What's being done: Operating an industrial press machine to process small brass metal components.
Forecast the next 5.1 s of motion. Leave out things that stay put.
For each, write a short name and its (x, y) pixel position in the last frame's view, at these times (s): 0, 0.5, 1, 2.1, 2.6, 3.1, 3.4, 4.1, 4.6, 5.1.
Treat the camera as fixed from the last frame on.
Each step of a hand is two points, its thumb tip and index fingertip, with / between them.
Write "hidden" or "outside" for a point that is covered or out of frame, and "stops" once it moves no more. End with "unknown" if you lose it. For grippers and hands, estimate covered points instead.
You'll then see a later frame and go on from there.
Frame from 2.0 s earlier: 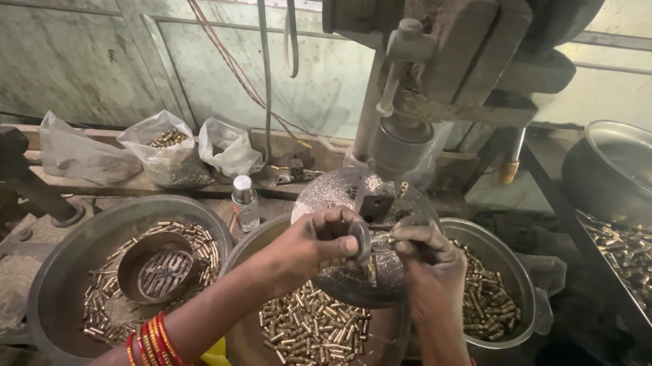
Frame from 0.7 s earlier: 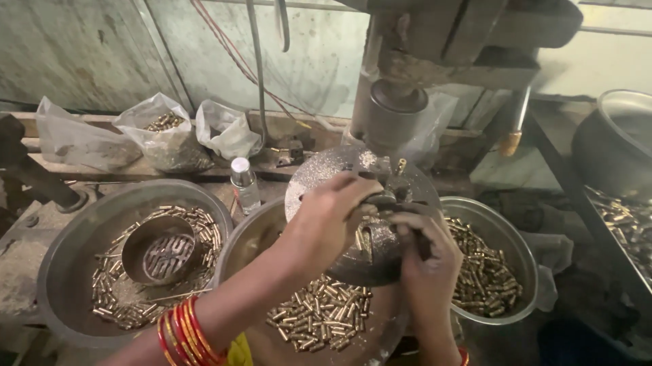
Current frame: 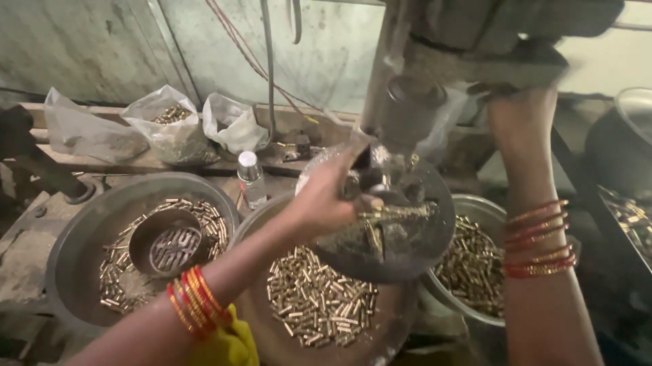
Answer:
round steel holder knob: (383, 197) (386, 199) (386, 195) (341, 196) (355, 201) (363, 207) (371, 200) (381, 193) (378, 190) (379, 176)
small brass sleeve: hidden hidden hidden (404, 210) (384, 205) (383, 210) (381, 183) (381, 180) (379, 177) (380, 163)
left hand: (376, 202)/(371, 135) (377, 209)/(366, 152) (388, 209)/(396, 182) (342, 202)/(353, 185) (352, 207)/(369, 189) (361, 209)/(368, 198) (364, 209)/(371, 188) (367, 198)/(360, 155) (373, 198)/(362, 129) (368, 183)/(355, 137)
right hand: (490, 82)/(505, 57) (494, 90)/(498, 75) (437, 269)/(430, 251) (402, 223)/(411, 194) (391, 215)/(397, 196) (396, 214)/(392, 190) (410, 215)/(408, 199) (433, 220)/(432, 208) (490, 79)/(500, 54) (485, 51)/(490, 37)

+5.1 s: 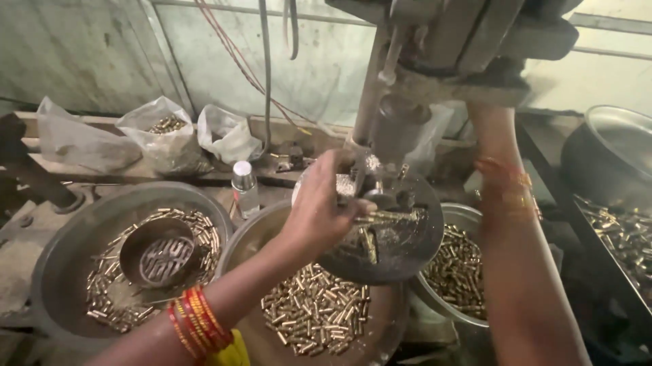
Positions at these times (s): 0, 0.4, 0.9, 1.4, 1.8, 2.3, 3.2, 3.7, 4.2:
round steel holder knob: (378, 200) (378, 210) (374, 229) (346, 224) (360, 216) (363, 225) (381, 209) (376, 209) (372, 206)
small brass sleeve: hidden hidden hidden (463, 218) (405, 217) (389, 225) (381, 207) (376, 196) (374, 193)
left hand: (367, 206)/(354, 161) (380, 220)/(388, 197) (379, 242)/(385, 223) (351, 233)/(352, 207) (358, 224)/(373, 202) (363, 237)/(370, 216) (372, 221)/(376, 202) (371, 219)/(350, 148) (370, 214)/(356, 156)
right hand: (474, 78)/(478, 64) (437, 278)/(432, 258) (435, 267)/(433, 268) (471, 222)/(476, 210) (410, 221)/(420, 202) (400, 227)/(401, 213) (414, 225)/(408, 217) (481, 118)/(520, 78) (466, 48)/(470, 37)

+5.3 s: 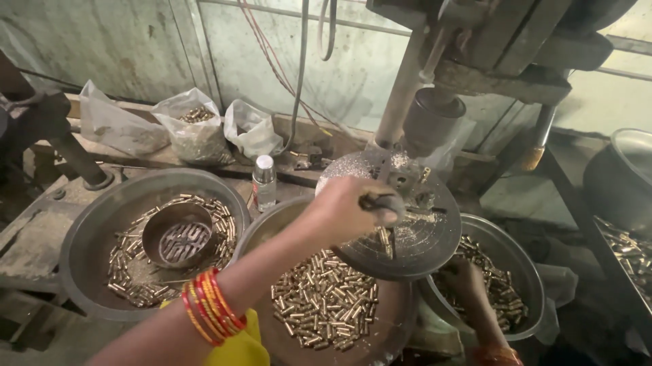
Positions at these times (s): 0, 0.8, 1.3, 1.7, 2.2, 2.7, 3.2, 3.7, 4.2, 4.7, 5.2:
round steel holder knob: (389, 207) (397, 209) (392, 213) (389, 203) (401, 196) (390, 197) (395, 202) (399, 203) (381, 210) (387, 206) (386, 204)
small brass sleeve: hidden (418, 213) (412, 214) (401, 188) (402, 184) (395, 186) (398, 189) hidden hidden hidden hidden
left hand: (391, 217)/(400, 204) (391, 214)/(397, 200) (388, 210)/(393, 206) (384, 208)/(388, 191) (390, 201)/(385, 169) (390, 204)/(384, 145) (382, 203)/(378, 161) (392, 209)/(407, 193) (383, 222)/(392, 201) (384, 210)/(394, 197) (388, 209)/(394, 205)
right hand: (439, 271)/(442, 273) (423, 220)/(425, 203) (424, 219)/(415, 196) (430, 218)/(431, 198) (434, 222)/(430, 204) (512, 93)/(528, 69) (505, 110)/(511, 94) (430, 256)/(432, 253) (464, 240)/(471, 232) (419, 220)/(422, 205) (420, 218)/(420, 196)

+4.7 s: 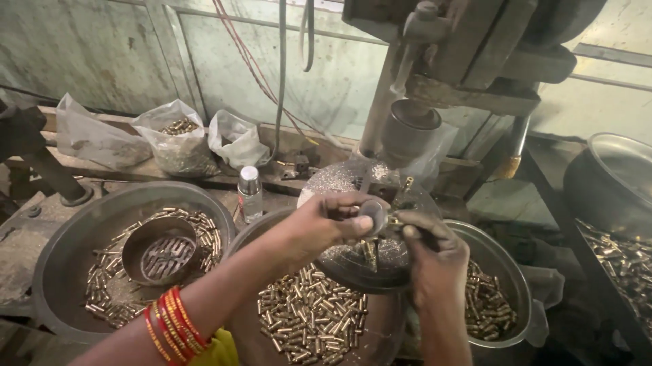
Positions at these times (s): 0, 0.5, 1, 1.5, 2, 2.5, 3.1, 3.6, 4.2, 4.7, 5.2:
round steel holder knob: (372, 218) (371, 215) (380, 213) (383, 205) (383, 211) (382, 211) (367, 222) (369, 211) (367, 213) (380, 203) (384, 205)
small brass sleeve: (396, 223) (393, 216) (381, 199) (384, 194) (383, 199) hidden hidden hidden hidden hidden hidden
small brass sleeve: hidden hidden hidden hidden hidden hidden hidden (407, 221) (387, 206) (380, 191) (385, 194)
left hand: (369, 222)/(379, 208) (373, 220)/(379, 217) (370, 218)/(373, 196) (377, 212)/(369, 157) (365, 213)/(366, 168) (371, 219)/(389, 197) (371, 231)/(380, 217) (369, 213)/(382, 200) (367, 220)/(378, 205) (372, 203)/(368, 175) (377, 209)/(370, 149)
right hand: (405, 230)/(407, 215) (404, 230)/(404, 207) (408, 230)/(405, 215) (488, 127)/(523, 96) (475, 104)/(484, 84) (428, 269)/(428, 264) (443, 263)/(444, 256) (416, 229)/(422, 216) (402, 221)/(404, 204) (416, 222)/(416, 208) (489, 98)/(498, 83)

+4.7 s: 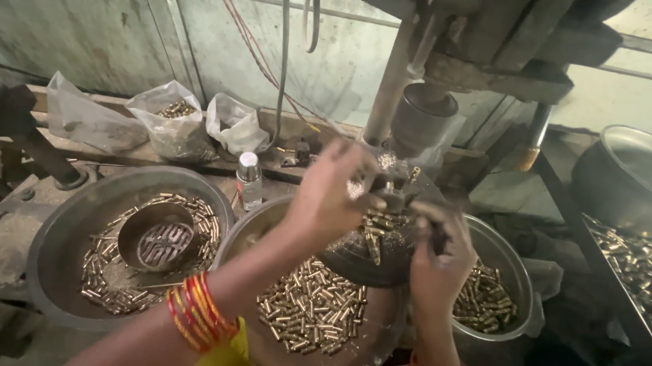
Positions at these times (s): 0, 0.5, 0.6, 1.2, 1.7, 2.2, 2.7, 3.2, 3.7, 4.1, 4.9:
round steel holder knob: (388, 199) (393, 201) (391, 206) (390, 195) (391, 201) (351, 201) (346, 203) (378, 206) (379, 208) (380, 211) (390, 203)
small brass sleeve: hidden hidden hidden hidden hidden hidden hidden (455, 216) (408, 211) (402, 212) (394, 195)
left hand: (380, 198)/(376, 169) (386, 206)/(380, 141) (383, 207)/(379, 142) (383, 203)/(396, 182) (389, 208)/(400, 197) (355, 205)/(358, 187) (349, 204)/(355, 190) (376, 210)/(386, 201) (377, 216)/(383, 202) (378, 218)/(384, 208) (379, 204)/(389, 188)
right hand: (426, 219)/(427, 205) (505, 89)/(515, 72) (500, 82)/(511, 64) (444, 237)/(447, 217) (427, 244)/(423, 242) (421, 248)/(417, 244) (418, 252)/(414, 250) (463, 225)/(472, 215) (416, 218)/(425, 209) (406, 217)/(413, 211) (418, 224)/(413, 216)

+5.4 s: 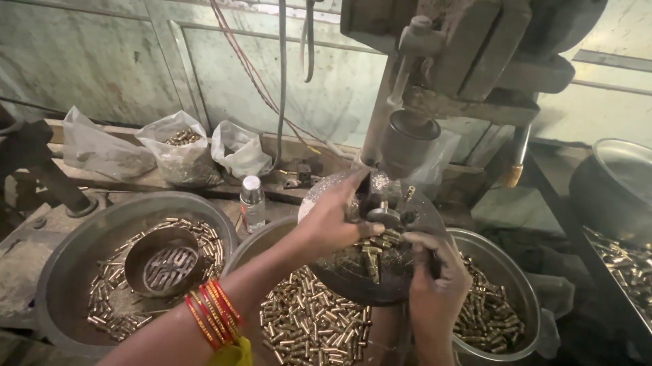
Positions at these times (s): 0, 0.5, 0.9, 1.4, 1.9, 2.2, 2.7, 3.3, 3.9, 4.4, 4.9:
round steel holder knob: (383, 218) (381, 216) (381, 215) (381, 216) (388, 217) (387, 226) (357, 227) (364, 220) (372, 223) (367, 214) (381, 213)
small brass sleeve: hidden hidden hidden hidden hidden hidden (467, 246) (416, 229) (398, 227) (378, 201) (382, 201)
left hand: (379, 229)/(370, 167) (381, 226)/(367, 164) (381, 225)/(371, 167) (375, 220)/(361, 175) (386, 226)/(395, 206) (387, 231)/(395, 219) (365, 236)/(365, 215) (364, 229)/(371, 211) (370, 229)/(377, 219) (367, 226)/(369, 208) (369, 215)/(360, 173)
right hand: (416, 245)/(410, 236) (487, 183)/(550, 161) (478, 94)/(487, 76) (465, 172)/(467, 158) (428, 268)/(428, 267) (431, 273)/(431, 274) (476, 249)/(473, 241) (422, 237)/(424, 221) (406, 234)/(410, 221) (409, 227)/(412, 211) (430, 218)/(437, 206)

